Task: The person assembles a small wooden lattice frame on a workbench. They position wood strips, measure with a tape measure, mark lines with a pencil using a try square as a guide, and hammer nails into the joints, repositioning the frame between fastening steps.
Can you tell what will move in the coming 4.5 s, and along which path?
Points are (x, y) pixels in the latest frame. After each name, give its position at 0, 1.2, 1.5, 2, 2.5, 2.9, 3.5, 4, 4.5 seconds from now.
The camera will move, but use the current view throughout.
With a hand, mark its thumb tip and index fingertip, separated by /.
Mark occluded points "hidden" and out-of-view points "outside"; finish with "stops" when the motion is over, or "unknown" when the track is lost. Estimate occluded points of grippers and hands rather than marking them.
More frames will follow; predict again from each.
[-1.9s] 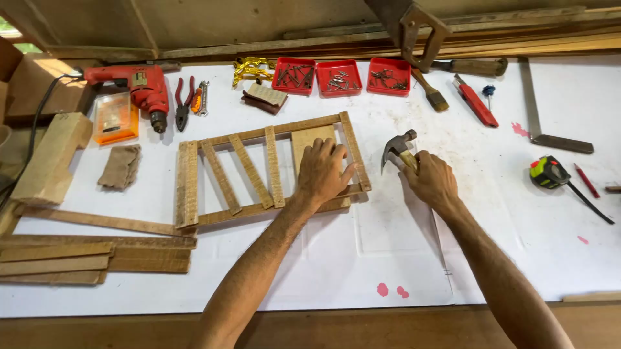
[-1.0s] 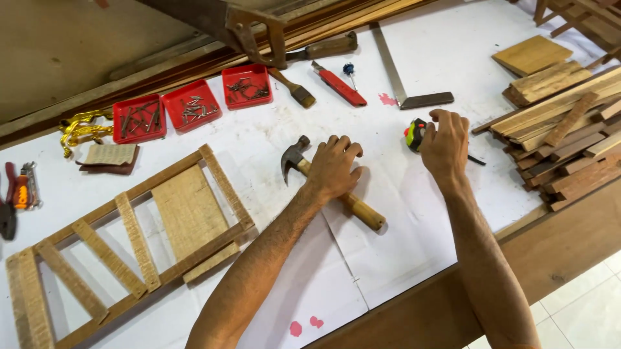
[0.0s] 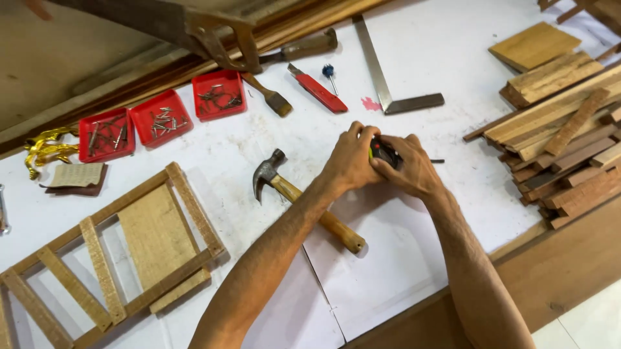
black and green tape measure: (384, 153) (120, 195) (115, 187) (116, 196) (122, 196) (107, 200) (146, 175) stops
red pencil: (396, 155) hidden hidden hidden hidden (64, 207) (94, 205) stops
left hand: (383, 169)/(376, 132) (86, 199)/(92, 199) (94, 203)/(96, 204) (103, 204)/(92, 210) (112, 204)/(113, 200) (117, 201)/(115, 200) (124, 196)/(121, 194) stops
right hand: (377, 159)/(384, 139) (131, 202)/(136, 182) (131, 195)/(137, 184) (148, 203)/(134, 183) (142, 211)/(126, 183) (95, 172)/(111, 185) (129, 196)/(132, 191) stops

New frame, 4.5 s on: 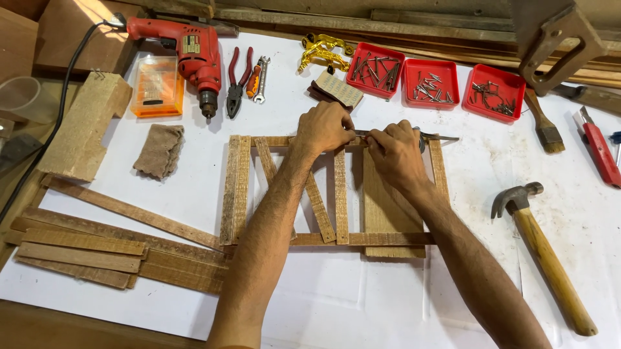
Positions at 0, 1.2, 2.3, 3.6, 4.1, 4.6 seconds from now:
black and green tape measure: (415, 140) (392, 138) (399, 241) (393, 249) (399, 265) (397, 270)
red pencil: (369, 140) (378, 135) (387, 243) (383, 247) (375, 247) (378, 247)
left hand: (353, 136)/(348, 132) (348, 136)/(348, 127) (351, 245)/(349, 233) (350, 242)/(349, 232) (363, 237)/(363, 227) (367, 232)/(364, 220)
right hand: (371, 141)/(371, 138) (385, 143)/(394, 137) (392, 241)/(394, 242) (377, 257)/(394, 250) (376, 246)/(394, 242) (377, 242)/(392, 240)

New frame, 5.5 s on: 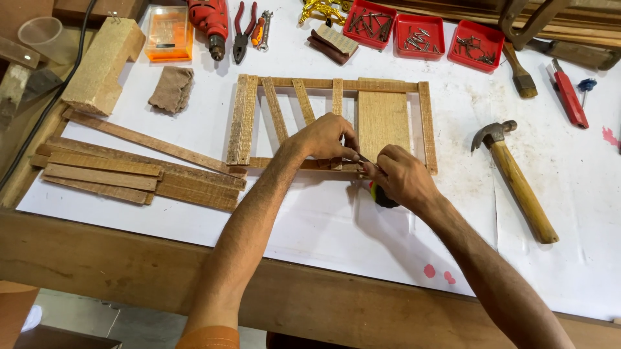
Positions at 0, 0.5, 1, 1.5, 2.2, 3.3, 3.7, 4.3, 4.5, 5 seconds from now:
black and green tape measure: (383, 195) (386, 193) (387, 194) (386, 182) (458, 190) (551, 193) stops
red pencil: (364, 170) (366, 169) (368, 166) (382, 166) (502, 160) outside outside outside outside outside
left hand: (356, 161)/(354, 153) (358, 160)/(356, 153) (358, 160)/(357, 153) (360, 160)/(357, 152) (466, 174)/(477, 154) (594, 182)/(593, 171) outside/(618, 167) outside/(619, 173) outside outside
right hand: (366, 169)/(383, 174) (368, 167)/(384, 170) (367, 161)/(384, 167) (371, 188)/(393, 172) (463, 181)/(469, 170) (617, 184)/outside outside outside outside outside

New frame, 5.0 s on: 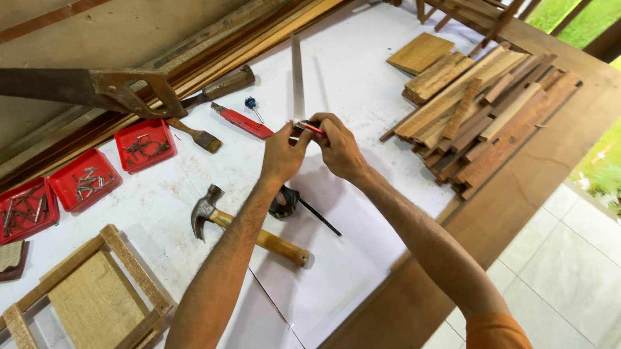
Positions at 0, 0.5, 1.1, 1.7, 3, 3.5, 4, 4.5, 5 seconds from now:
wooden lattice frame: (68, 305) (68, 305) (68, 305) (68, 305) (73, 327) outside (49, 345) (15, 342) (17, 340)
red pencil: (311, 127) (325, 177) (287, 239) (147, 310) (112, 307) (102, 322) (115, 266) (113, 275) (114, 276)
metal try square: (299, 102) (309, 153) (272, 208) (134, 267) (71, 264) (86, 279) (87, 281) (81, 287) (69, 280)
left hand: (312, 130)/(308, 133) (331, 177)/(328, 181) (288, 231)/(292, 220) (145, 297)/(158, 277) (66, 328)/(50, 321) (75, 326)/(62, 326) (81, 321)/(82, 330) (65, 326)/(69, 331) (59, 320)/(55, 320)
right hand: (319, 132)/(322, 134) (334, 180)/(342, 184) (301, 241)/(305, 238) (166, 320)/(162, 308) (118, 312)/(128, 307) (113, 327)/(128, 318) (115, 293)/(132, 282) (114, 305)/(122, 294) (109, 304)/(117, 296)

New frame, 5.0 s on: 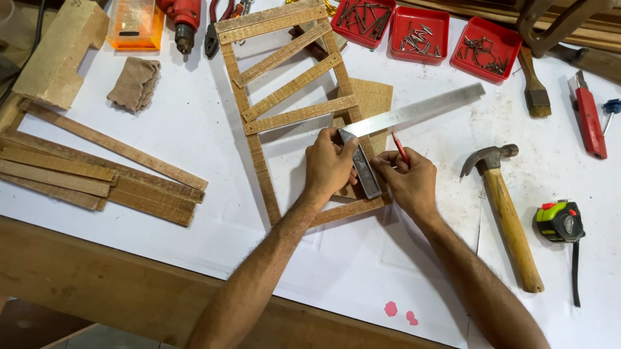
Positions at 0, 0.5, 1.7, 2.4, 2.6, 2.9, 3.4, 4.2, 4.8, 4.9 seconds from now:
red pencil: (400, 147) (400, 149) (401, 152) (400, 150) (402, 144) (402, 148) (401, 150) (400, 150) (362, 120) (360, 118)
metal try square: (383, 121) (385, 124) (385, 125) (383, 125) (383, 125) (382, 125) (382, 127) (380, 126) (368, 130) (366, 130)
right hand: (378, 162)/(382, 161) (378, 161)/(381, 159) (378, 162)/(381, 159) (378, 163)/(381, 161) (383, 163)/(384, 160) (381, 166)/(382, 161) (380, 168)/(382, 162) (379, 167)/(382, 162) (365, 112)/(371, 117) (363, 113)/(368, 117)

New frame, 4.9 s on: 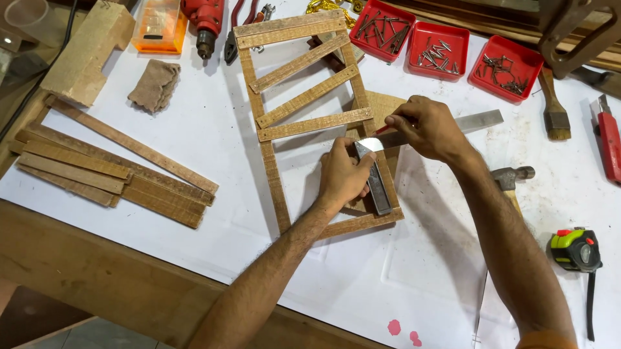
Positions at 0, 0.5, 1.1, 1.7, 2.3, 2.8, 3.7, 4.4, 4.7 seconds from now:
red pencil: (384, 128) (382, 130) (377, 133) (395, 127) (385, 137) (335, 141) (339, 148) stops
metal try square: (390, 140) (389, 140) (387, 142) (390, 143) (359, 160) (316, 170) (310, 164) stops
left hand: (373, 156)/(357, 147) (372, 156)/(356, 149) (371, 157)/(355, 148) (370, 160)/(355, 151) (323, 179)/(315, 169) (286, 185)/(274, 186) (287, 177)/(275, 176) stops
right hand: (388, 123)/(392, 127) (390, 124)/(390, 125) (386, 128)/(384, 129) (398, 129)/(413, 129) (372, 169)/(397, 151) (327, 167)/(346, 160) (322, 158)/(341, 157) stops

